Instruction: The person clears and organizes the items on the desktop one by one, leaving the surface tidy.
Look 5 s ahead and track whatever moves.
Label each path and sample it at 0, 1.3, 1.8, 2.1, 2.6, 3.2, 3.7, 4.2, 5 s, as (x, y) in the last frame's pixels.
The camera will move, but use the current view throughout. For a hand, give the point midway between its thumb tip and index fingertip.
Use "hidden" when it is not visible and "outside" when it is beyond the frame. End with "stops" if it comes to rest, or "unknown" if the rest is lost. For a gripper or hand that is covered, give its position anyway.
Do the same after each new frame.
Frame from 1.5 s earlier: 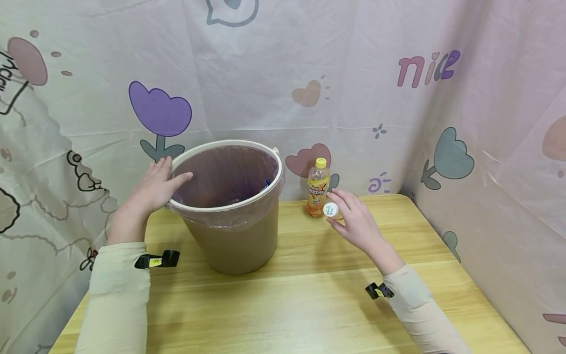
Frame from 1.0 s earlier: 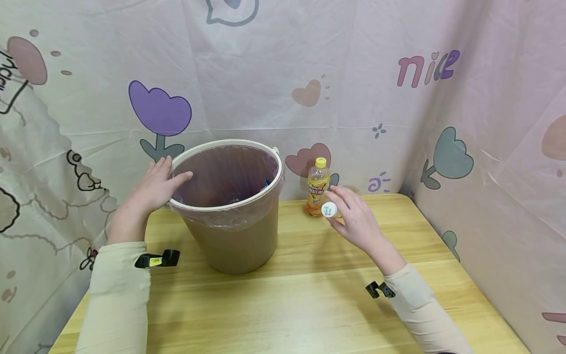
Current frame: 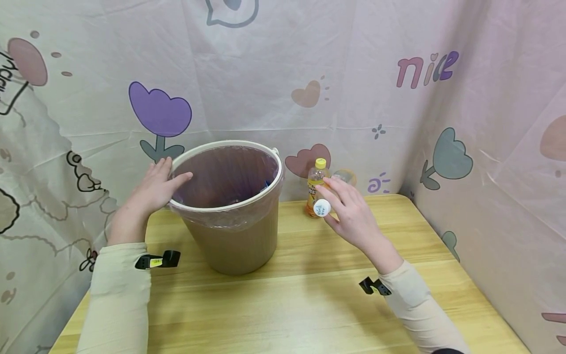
clear drink bottle with white cap: (333, 194) (310, 170) (296, 163) (287, 160) (273, 161) (265, 162) (258, 165) (248, 162) (229, 161)
right hand: (315, 201) (292, 183) (276, 179) (269, 176) (255, 178) (247, 179) (241, 180) (233, 175) (209, 165)

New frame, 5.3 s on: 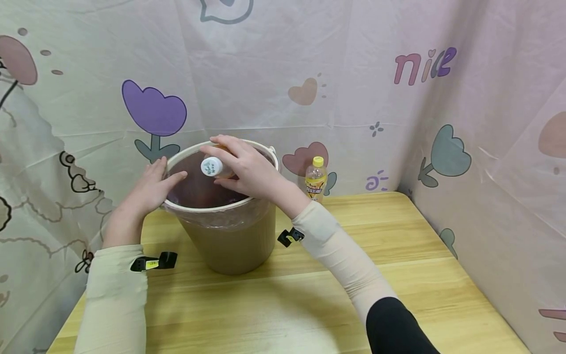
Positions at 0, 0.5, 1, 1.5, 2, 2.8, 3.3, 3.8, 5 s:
clear drink bottle with white cap: (220, 165) (221, 170) (217, 199) stops
right hand: (200, 165) (201, 169) (202, 167) (208, 158) (224, 160) (278, 170) (298, 177) (312, 178) (312, 168)

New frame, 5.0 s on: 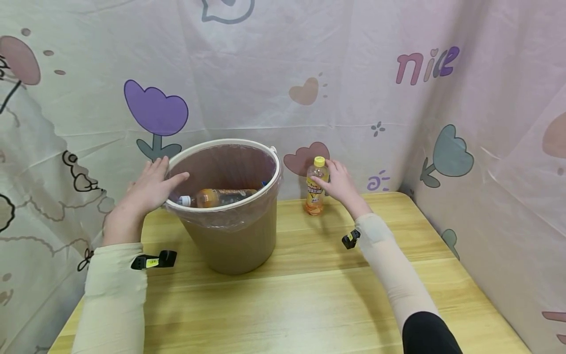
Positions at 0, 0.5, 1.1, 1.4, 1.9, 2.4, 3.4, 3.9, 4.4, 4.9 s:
small orange juice bottle with yellow cap: (317, 187) (315, 186) (314, 187) (314, 189) (313, 194) (310, 200) (309, 206) (312, 202) (309, 194) (302, 189)
right hand: (313, 168) (309, 168) (308, 171) (308, 175) (306, 185) (301, 196) (298, 209) (302, 210) (299, 206) (292, 201)

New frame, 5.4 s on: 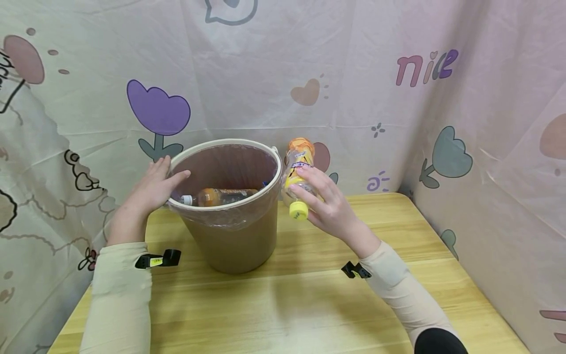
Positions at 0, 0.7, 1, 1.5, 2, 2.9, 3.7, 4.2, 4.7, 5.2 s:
small orange juice bottle with yellow cap: (299, 177) (276, 171) (267, 171) (267, 171) (267, 171) (253, 162) (242, 158) (245, 174) (241, 183) (241, 183)
right hand: (290, 193) (269, 187) (260, 184) (263, 183) (264, 183) (245, 176) (238, 166) (241, 165) (243, 167) (256, 173)

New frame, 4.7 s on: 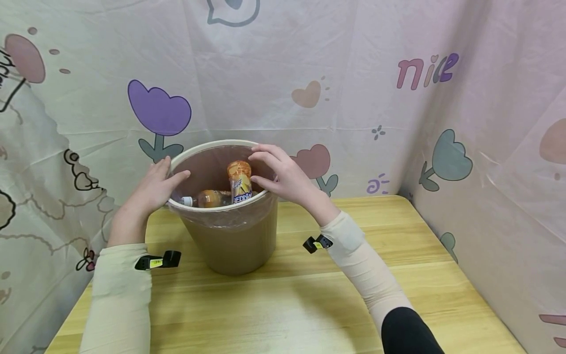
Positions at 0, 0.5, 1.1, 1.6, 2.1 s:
right hand: (244, 168) (257, 174) (279, 181) (302, 189) (320, 200)

